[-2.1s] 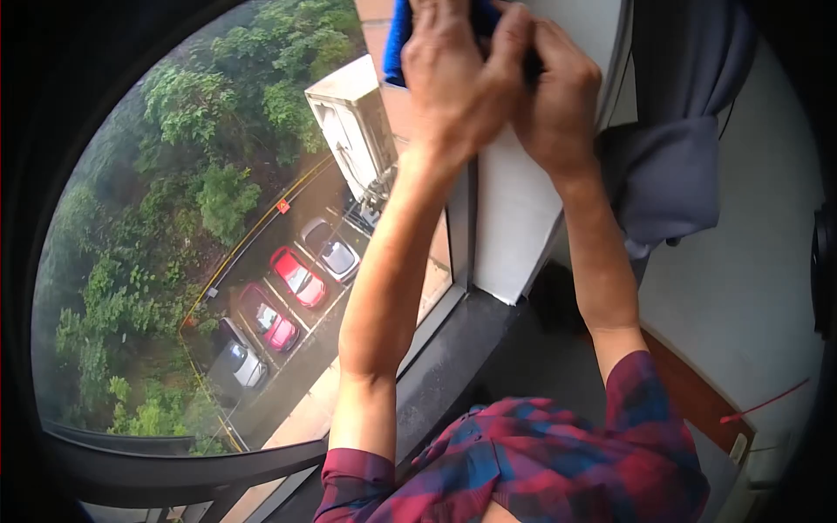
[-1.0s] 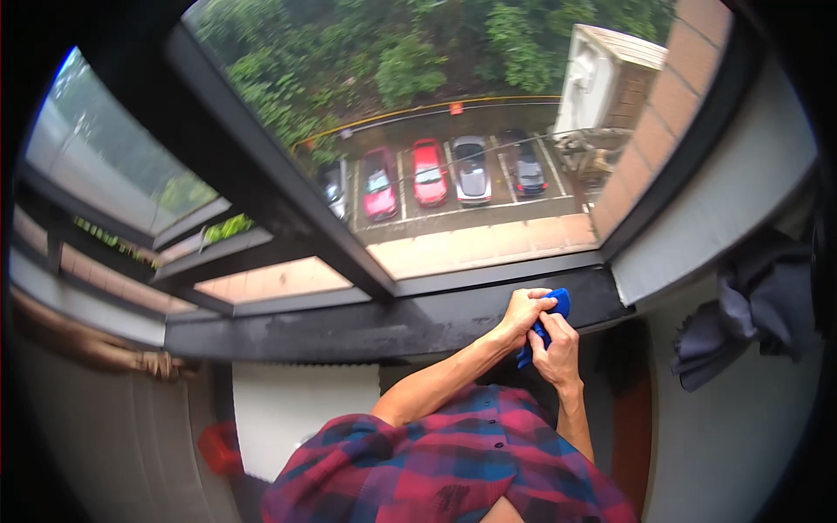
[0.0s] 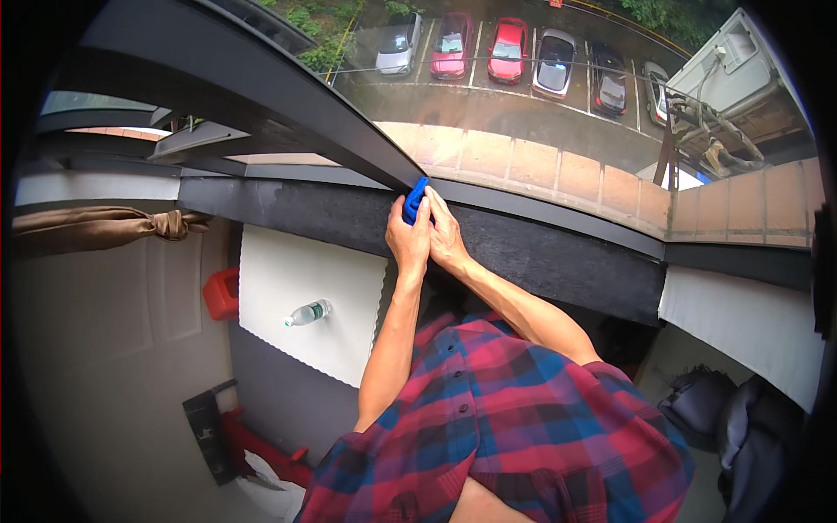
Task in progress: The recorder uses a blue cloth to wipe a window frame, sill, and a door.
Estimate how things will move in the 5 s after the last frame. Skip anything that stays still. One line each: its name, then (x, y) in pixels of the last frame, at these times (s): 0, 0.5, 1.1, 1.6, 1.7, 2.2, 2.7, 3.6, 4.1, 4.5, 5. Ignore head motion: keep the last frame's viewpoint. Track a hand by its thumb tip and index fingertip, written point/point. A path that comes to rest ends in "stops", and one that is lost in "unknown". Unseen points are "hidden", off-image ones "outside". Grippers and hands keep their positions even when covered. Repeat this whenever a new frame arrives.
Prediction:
blue cloth: (415, 200) (422, 191) (418, 196) (399, 190) (415, 195) (416, 196) (379, 178) (407, 198) (344, 159) stops
left hand: (419, 200)/(405, 198) (424, 196)/(419, 207) (419, 196)/(412, 204) (402, 192)/(393, 193) (417, 195)/(409, 204) (418, 195)/(409, 203) (382, 178)/(375, 186) (408, 199)/(398, 204) (349, 161)/(340, 169) (344, 158)/(336, 162) (346, 160)/(341, 167)
right hand: (419, 216)/(426, 187) (428, 215)/(434, 180) (412, 225)/(423, 182) (400, 221)/(411, 173) (414, 224)/(426, 180) (413, 222)/(428, 182) (387, 217)/(394, 156) (407, 221)/(420, 180) (363, 207)/(357, 135) (362, 201)/(357, 126) (364, 201)/(351, 129)

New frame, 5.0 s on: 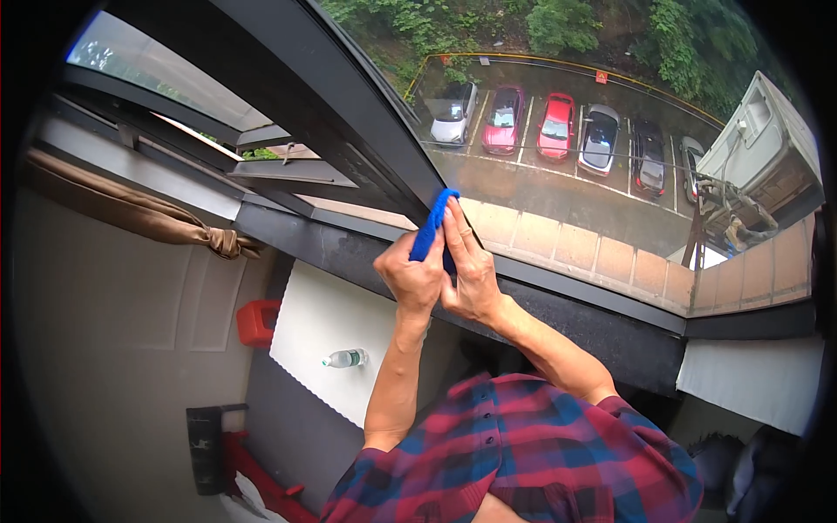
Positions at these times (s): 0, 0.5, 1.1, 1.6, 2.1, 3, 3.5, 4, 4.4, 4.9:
blue cloth: (433, 226) (285, 80) (216, 14) (346, 123) (327, 112) (410, 195) (461, 253) (271, 156) (443, 234) (475, 267)
left hand: (433, 224)/(425, 229) (302, 80)/(303, 93) (245, 6)/(250, 37) (357, 128)/(352, 141) (344, 121)/(340, 129) (418, 199)/(408, 210) (464, 252)/(457, 262) (239, 12)/outside (448, 235)/(438, 244) (478, 266)/(469, 270)
right hand: (441, 262)/(445, 200) (354, 160)/(324, 41) (294, 89)/outside (393, 190)/(368, 91) (382, 186)/(353, 83) (435, 236)/(424, 173) (469, 282)/(471, 237) unknown

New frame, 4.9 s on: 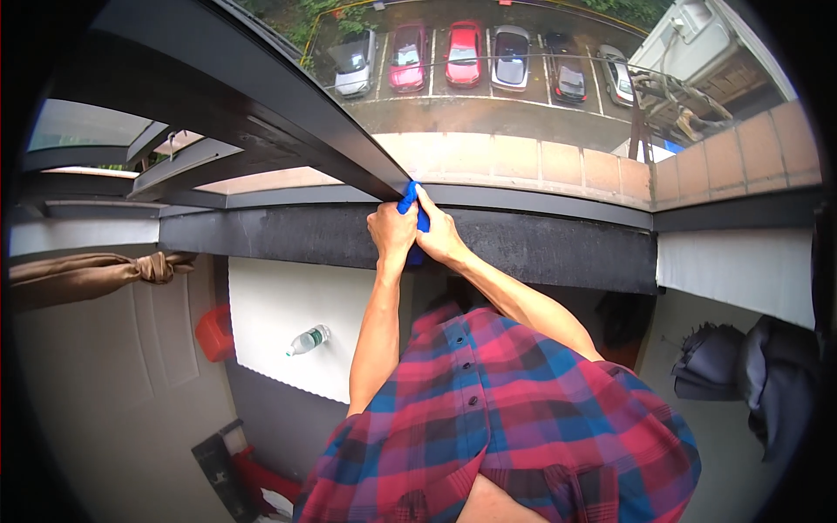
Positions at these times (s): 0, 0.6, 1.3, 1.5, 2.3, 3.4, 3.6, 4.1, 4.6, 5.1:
blue cloth: (412, 203) (434, 226) (604, 256) (783, 280) hidden hidden hidden hidden (734, 214) (704, 212)
left hand: (415, 201)/(405, 207) (432, 223)/(429, 226) (587, 306)/(594, 272) (600, 272)/(609, 249) (692, 221)/(702, 193) (686, 230)/(690, 189) (683, 231)/(685, 188) (663, 234)/(660, 186) (639, 235)/(634, 189) (620, 235)/(612, 190)
right hand: (413, 227)/(421, 184) (462, 252)/(493, 215) (625, 262)/(626, 236) (781, 297)/(794, 287) unknown

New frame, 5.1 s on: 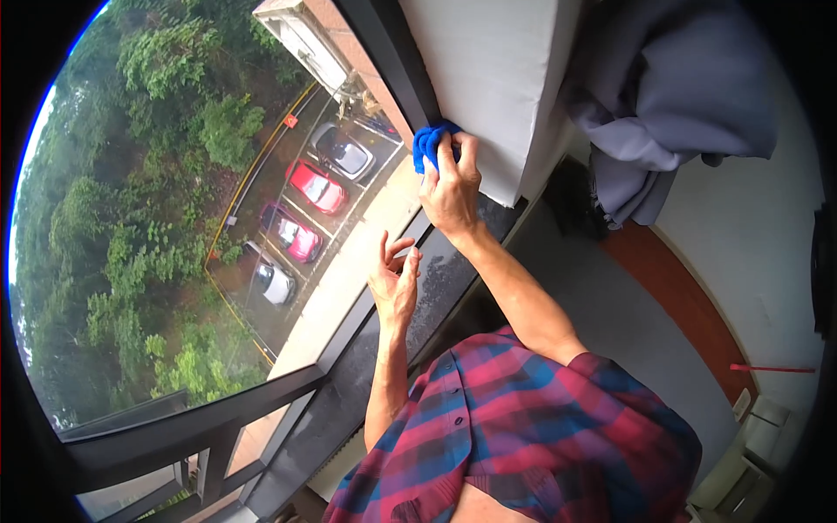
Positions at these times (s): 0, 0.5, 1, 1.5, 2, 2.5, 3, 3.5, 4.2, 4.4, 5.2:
blue cloth: (430, 145) (456, 216) (323, 382) (330, 370) (272, 387) (260, 397) (115, 458) (179, 421) (315, 389) (320, 401) (358, 350)
left hand: (416, 252)/(382, 233) (423, 276)/(397, 260) (324, 387)/(322, 380) (343, 383)/(341, 376) (340, 394)/(337, 385) (315, 391)/(305, 389) (310, 382)/(299, 379) (315, 383)/(301, 379) (330, 398)/(329, 385) (301, 407)/(317, 384) (346, 345)/(354, 339)
right hand: (433, 164)/(443, 139) (451, 207)/(454, 210) (310, 380)/(306, 372) (326, 371)/(324, 362) (265, 385)/(262, 382) (250, 394)/(251, 390) unknown

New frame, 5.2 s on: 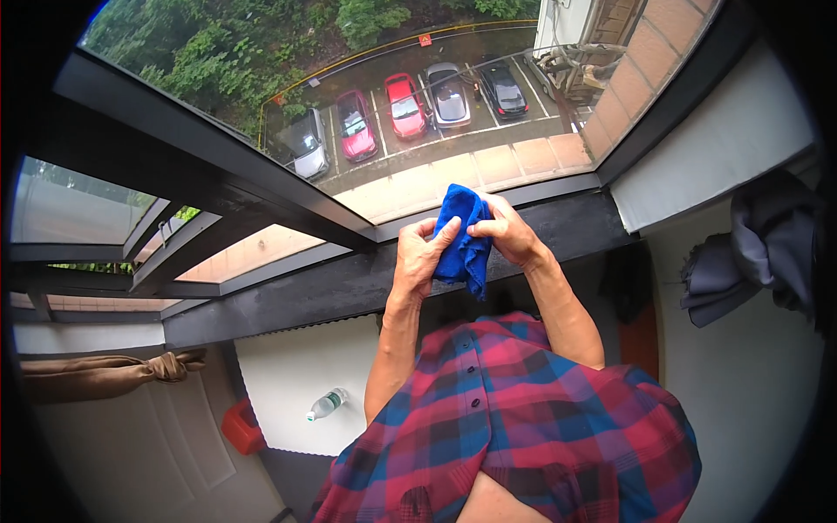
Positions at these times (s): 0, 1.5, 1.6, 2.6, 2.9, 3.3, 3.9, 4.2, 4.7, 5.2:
blue cloth: (463, 235) hidden hidden hidden (677, 24) (631, 95) (523, 73) outside outside (346, 69)
left hand: (460, 223)/(460, 225) (357, 92)/(317, 61) (361, 88)/(314, 56) (339, 102)/(310, 72) (335, 96)/(310, 72) (335, 100)/(312, 79) (345, 107)/(308, 77) (423, 127)/(389, 100) (462, 214)/(452, 194) (437, 244)/(422, 229)

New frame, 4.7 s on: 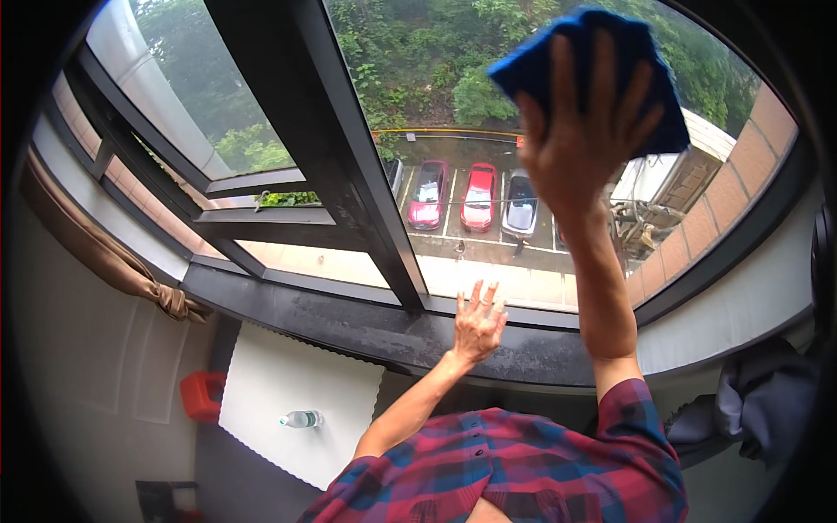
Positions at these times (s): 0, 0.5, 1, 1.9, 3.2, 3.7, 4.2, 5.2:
blue cloth: (591, 85) (482, 170) (447, 167) (512, 201) (587, 311) (451, 291) (460, 244) (596, 254)
left hand: (504, 315)/(503, 295) (473, 331)/(467, 313) (446, 313)/(445, 300) (467, 118)/(452, 70) (475, 122)/(442, 82) (448, 99)/(442, 65) (471, 124)/(447, 87) (465, 125)/(432, 84)
right hand: (511, 102)/(535, 49) (447, 211)/(427, 183) (420, 204)/(399, 178) (481, 219)/(473, 194) (596, 306)/(599, 308) (470, 291)/(472, 288) (444, 261)/(479, 242) (566, 249)/(603, 246)

